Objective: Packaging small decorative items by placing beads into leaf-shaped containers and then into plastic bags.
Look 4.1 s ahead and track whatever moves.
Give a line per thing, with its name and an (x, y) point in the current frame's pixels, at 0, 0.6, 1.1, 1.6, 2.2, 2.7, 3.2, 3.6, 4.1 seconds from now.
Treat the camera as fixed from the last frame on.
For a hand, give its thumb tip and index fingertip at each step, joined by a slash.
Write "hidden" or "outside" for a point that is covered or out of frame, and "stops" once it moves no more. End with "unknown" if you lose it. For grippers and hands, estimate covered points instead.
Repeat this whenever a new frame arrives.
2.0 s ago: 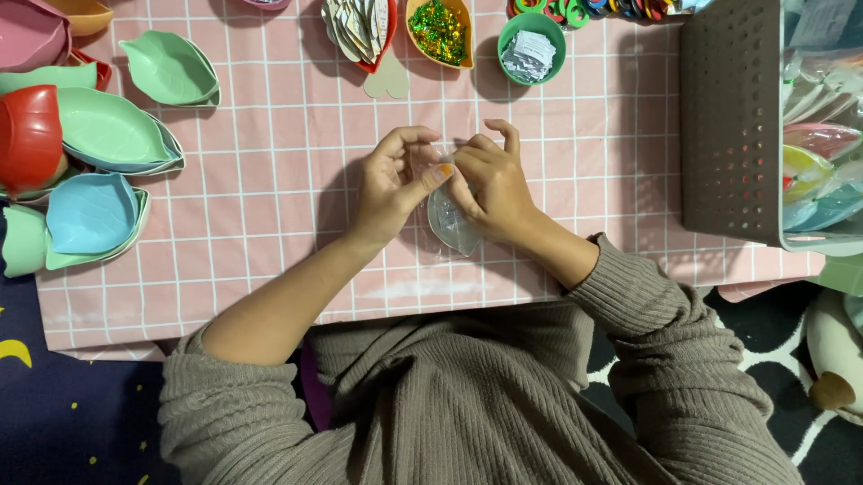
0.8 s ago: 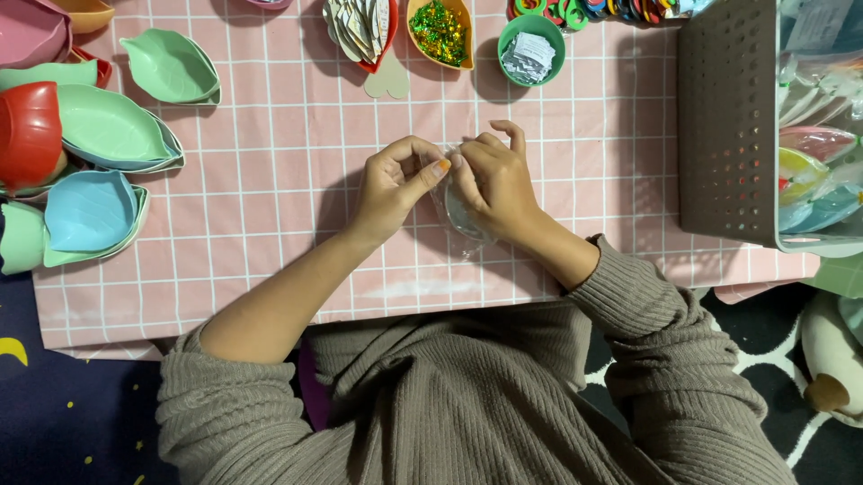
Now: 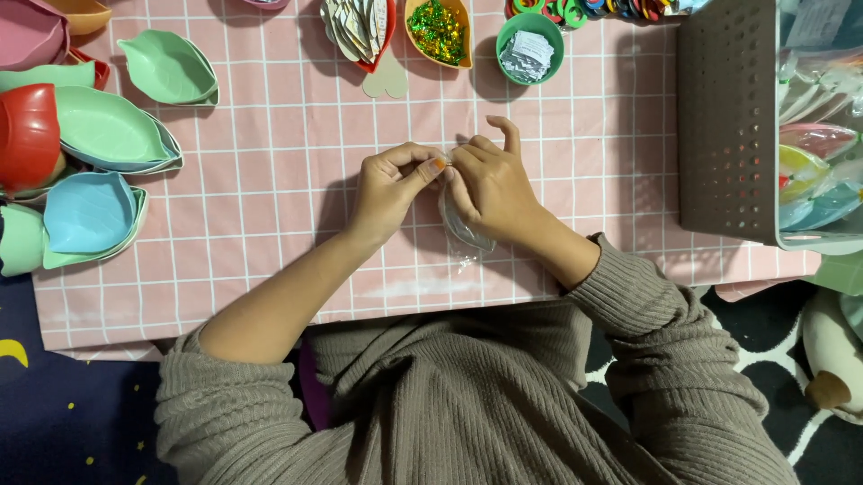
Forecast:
white leaf dish in clear bag: (464, 226) (464, 230) (464, 239) (462, 236) (466, 226) (469, 229) (432, 172) (414, 159) (414, 159)
left hand: (446, 159)/(448, 161) (436, 164)/(438, 151) (437, 169)/(437, 154) (440, 165)/(439, 140) (464, 182)/(474, 178) (460, 197)/(467, 183) (407, 138)/(413, 132) (388, 123)/(395, 114) (389, 123)/(397, 114)
right hand: (446, 169)/(452, 177) (449, 172)/(449, 180) (447, 178)/(455, 181) (447, 173)/(453, 178) (447, 166)/(417, 149) (440, 174)/(418, 172) (486, 117)/(477, 113) (444, 58)/(443, 57) (421, 18)/(423, 27)

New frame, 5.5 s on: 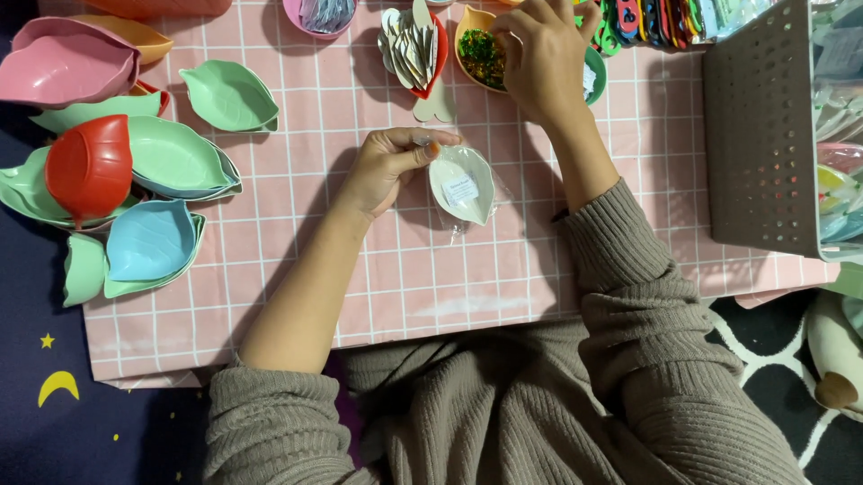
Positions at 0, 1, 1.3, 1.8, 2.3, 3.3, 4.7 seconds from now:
left hand: (440, 151)/(449, 142) (441, 151)/(449, 141) (441, 150)/(448, 141) (441, 150)/(449, 141) (442, 151)/(449, 142) (437, 140)/(442, 126) (436, 137)/(435, 122)
right hand: (513, 25)/(496, 34) (515, 33)/(501, 35) (523, 50)/(511, 54) (517, 59)/(506, 54) (532, 38)/(521, 52) (456, 104)/(441, 89) (445, 113)/(443, 113)

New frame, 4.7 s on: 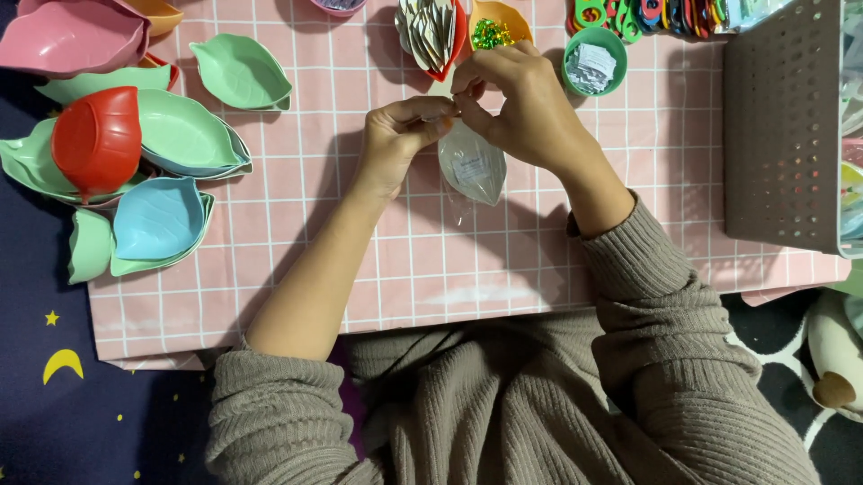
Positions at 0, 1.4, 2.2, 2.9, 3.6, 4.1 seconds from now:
white leaf dish in clear bag: (472, 162) (451, 143) (458, 194) (449, 158) (450, 159) (446, 170)
green metallic twist tie: (456, 112) hidden hidden (442, 104) (442, 107) (438, 122)
left hand: (452, 121)/(451, 106) (428, 110)/(420, 96) (454, 158)/(439, 92) (437, 107)/(414, 79) (439, 106)/(434, 104) (436, 116)/(434, 117)
right hand: (464, 95)/(462, 95) (437, 108)/(438, 111) (448, 162)/(435, 139) (442, 103)/(446, 99) (443, 106)/(448, 102) (437, 126)/(446, 119)

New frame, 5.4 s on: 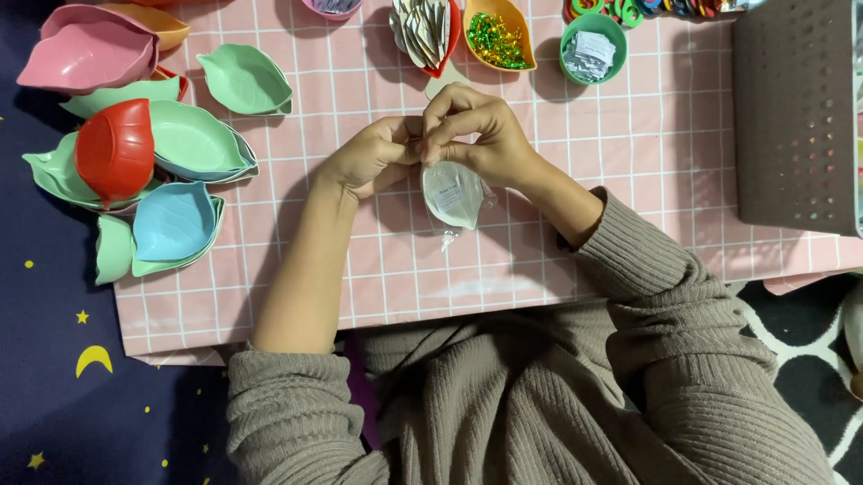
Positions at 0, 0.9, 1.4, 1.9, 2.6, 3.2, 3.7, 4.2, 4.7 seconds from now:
white leaf dish in clear bag: (453, 193) (439, 150) (438, 165) (430, 167) (427, 157) (427, 157) (538, 122) outside outside
green metallic twist tie: hidden (439, 97) hidden hidden (432, 104) hidden hidden outside hidden
left hand: (427, 154)/(434, 143) (431, 106)/(439, 91) (447, 114)/(446, 102) (440, 105)/(438, 106) (422, 96)/(419, 95) (427, 96)/(428, 105) (431, 102)/(442, 72) (448, 114)/(452, 95) (450, 120)/(456, 105)
right hand: (422, 159)/(423, 155) (451, 79)/(448, 81) (439, 94)/(448, 104) (448, 93)/(454, 109) (449, 91)/(450, 79) (421, 117)/(426, 89) (559, 98)/(572, 63) outside outside

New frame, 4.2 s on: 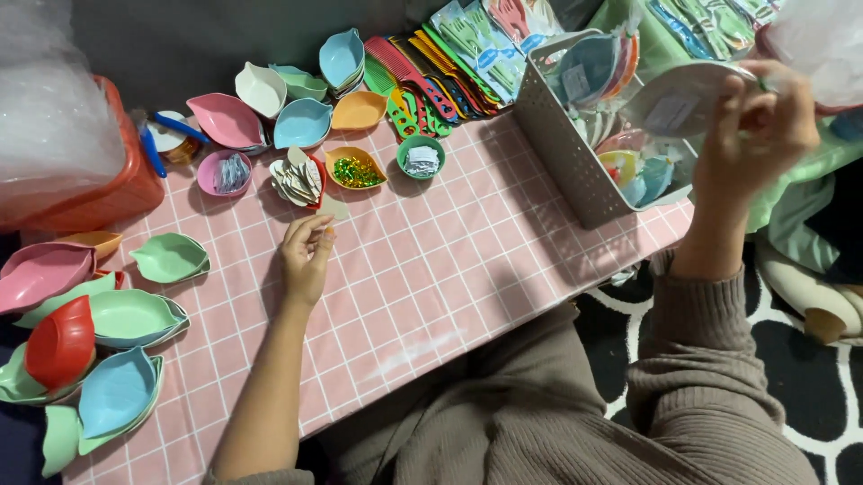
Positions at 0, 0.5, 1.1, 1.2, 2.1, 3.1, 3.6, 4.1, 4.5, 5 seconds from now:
white leaf dish in clear bag: (684, 101) (581, 67) (576, 75) stops
clear plastic bag: hidden hidden hidden hidden hidden hidden hidden (109, 150) (356, 280) (390, 304)
left hand: (330, 230)/(331, 217) (336, 235)/(337, 223) (344, 239)/(346, 227) (345, 239)/(346, 227) (330, 234)/(321, 219) (127, 201)/(129, 171) (38, 167)/(52, 167) (8, 134)/(30, 137) (345, 228)/(340, 210) (389, 247)/(374, 239)
right hand: (744, 73)/(742, 70) (592, 28)/(594, 23) (588, 55)/(582, 52) (589, 53)/(589, 12) (409, 289)/(392, 246) (386, 267)/(366, 227) (388, 266)/(369, 228) (388, 264)/(367, 227) (394, 239)/(376, 234) (385, 253)/(376, 244)

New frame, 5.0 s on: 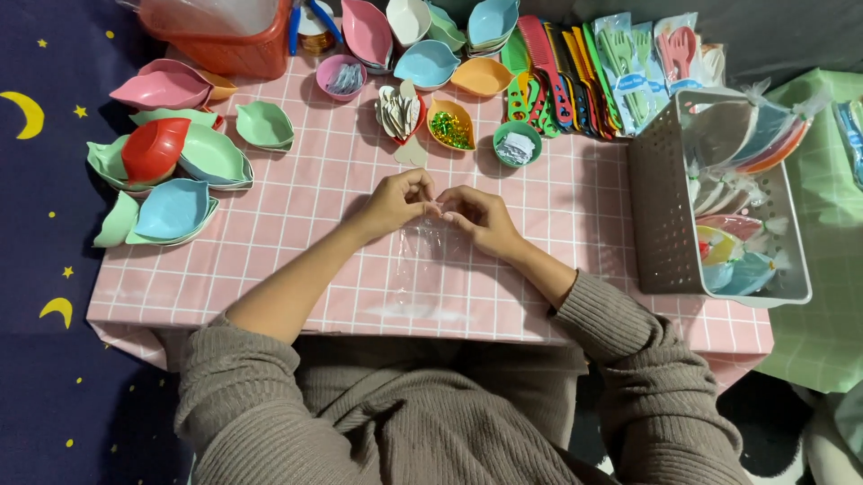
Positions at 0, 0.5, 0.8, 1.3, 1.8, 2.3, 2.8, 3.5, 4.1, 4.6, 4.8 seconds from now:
clear plastic bag: (419, 260) (436, 250) (441, 249) (433, 251) (431, 252) (430, 254) (423, 269) (441, 258) (458, 249) stops
small green leaf dish: (264, 124) (264, 124) (264, 124) (250, 110) (265, 122) (373, 160) (417, 167) (427, 182) (443, 174) (445, 181) (447, 183)
left hand: (445, 210)/(435, 196) (441, 213)/(435, 203) (434, 198)/(430, 202) (325, 139)/(295, 124) (276, 116)/(271, 121) (357, 139)/(357, 146) (401, 180)/(409, 145) (423, 194)/(426, 161) (439, 200)/(421, 145) (438, 205)/(438, 186) (437, 200)/(437, 180)
right hand: (439, 212)/(435, 199) (457, 196)/(459, 196) (452, 199)/(449, 194) (446, 210)/(449, 215) (446, 210)/(449, 217) (445, 212)/(450, 220) (433, 229)/(434, 230) (443, 209)/(455, 204) (461, 193)/(474, 186) (461, 191)/(464, 153) (462, 189)/(465, 158)

